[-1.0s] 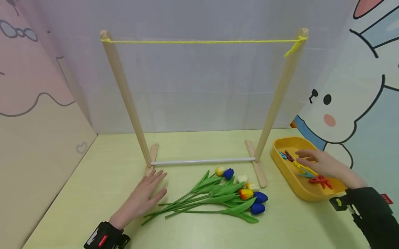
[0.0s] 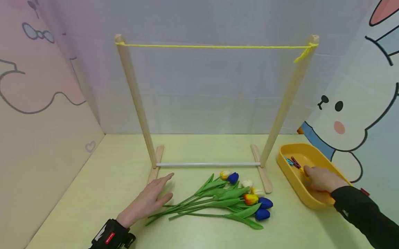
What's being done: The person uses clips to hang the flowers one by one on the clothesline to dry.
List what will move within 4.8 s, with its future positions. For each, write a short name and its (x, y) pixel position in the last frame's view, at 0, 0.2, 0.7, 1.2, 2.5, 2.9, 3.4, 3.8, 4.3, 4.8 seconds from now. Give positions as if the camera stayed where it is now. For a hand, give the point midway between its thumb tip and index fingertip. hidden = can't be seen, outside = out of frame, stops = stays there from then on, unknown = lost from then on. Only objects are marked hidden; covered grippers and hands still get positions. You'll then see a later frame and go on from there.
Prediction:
light blue clip: hidden hidden (308, 173) (288, 175) (246, 166) (250, 167) (255, 173) (238, 168) (219, 163) (215, 159)
yellow tulip: (204, 201) (204, 201) (204, 201) (204, 201) (204, 201) (204, 201) (201, 190) (202, 182) (202, 172) (202, 169)
left hand: (172, 184) (173, 184) (172, 191) (173, 199) (190, 206) (190, 201) (190, 192) (187, 182) (186, 176) (186, 174)
right hand: (304, 181) (306, 182) (305, 175) (280, 169) (243, 158) (246, 159) (247, 163) (226, 171) (210, 176) (208, 172)

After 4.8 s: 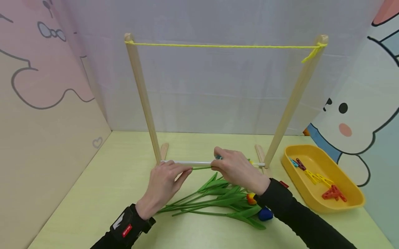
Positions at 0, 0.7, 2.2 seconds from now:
light blue clip: (219, 158) (213, 146) hidden
yellow tulip: (206, 167) (200, 155) hidden
left hand: (190, 172) (191, 158) unknown
right hand: (212, 170) (202, 159) unknown

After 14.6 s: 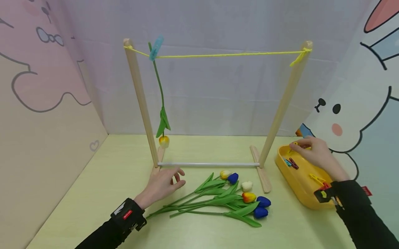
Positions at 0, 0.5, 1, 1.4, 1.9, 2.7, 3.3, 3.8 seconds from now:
yellow clip: (293, 149) (273, 159) (261, 166) (255, 167) (250, 159) (249, 156) (244, 136) (229, 102)
yellow tulip: (193, 192) (193, 192) (193, 192) (194, 193) (189, 183) (185, 172) (184, 157) (184, 140)
left hand: (184, 180) (185, 194) (185, 200) (183, 200) (179, 188) (177, 176) (183, 158) (184, 141)
right hand: (290, 146) (269, 153) (255, 161) (250, 160) (249, 157) (250, 155) (247, 137) (232, 106)

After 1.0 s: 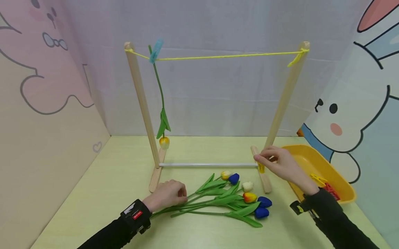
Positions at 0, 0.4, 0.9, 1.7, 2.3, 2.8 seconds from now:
yellow clip: (261, 165) (255, 167) (250, 159) (249, 156) (243, 136) (228, 103)
yellow tulip: (195, 194) (195, 194) (190, 183) (185, 172) (184, 158) (184, 140)
left hand: (186, 200) (184, 200) (180, 188) (178, 176) (183, 158) (184, 141)
right hand: (255, 161) (250, 160) (249, 157) (249, 155) (246, 137) (231, 106)

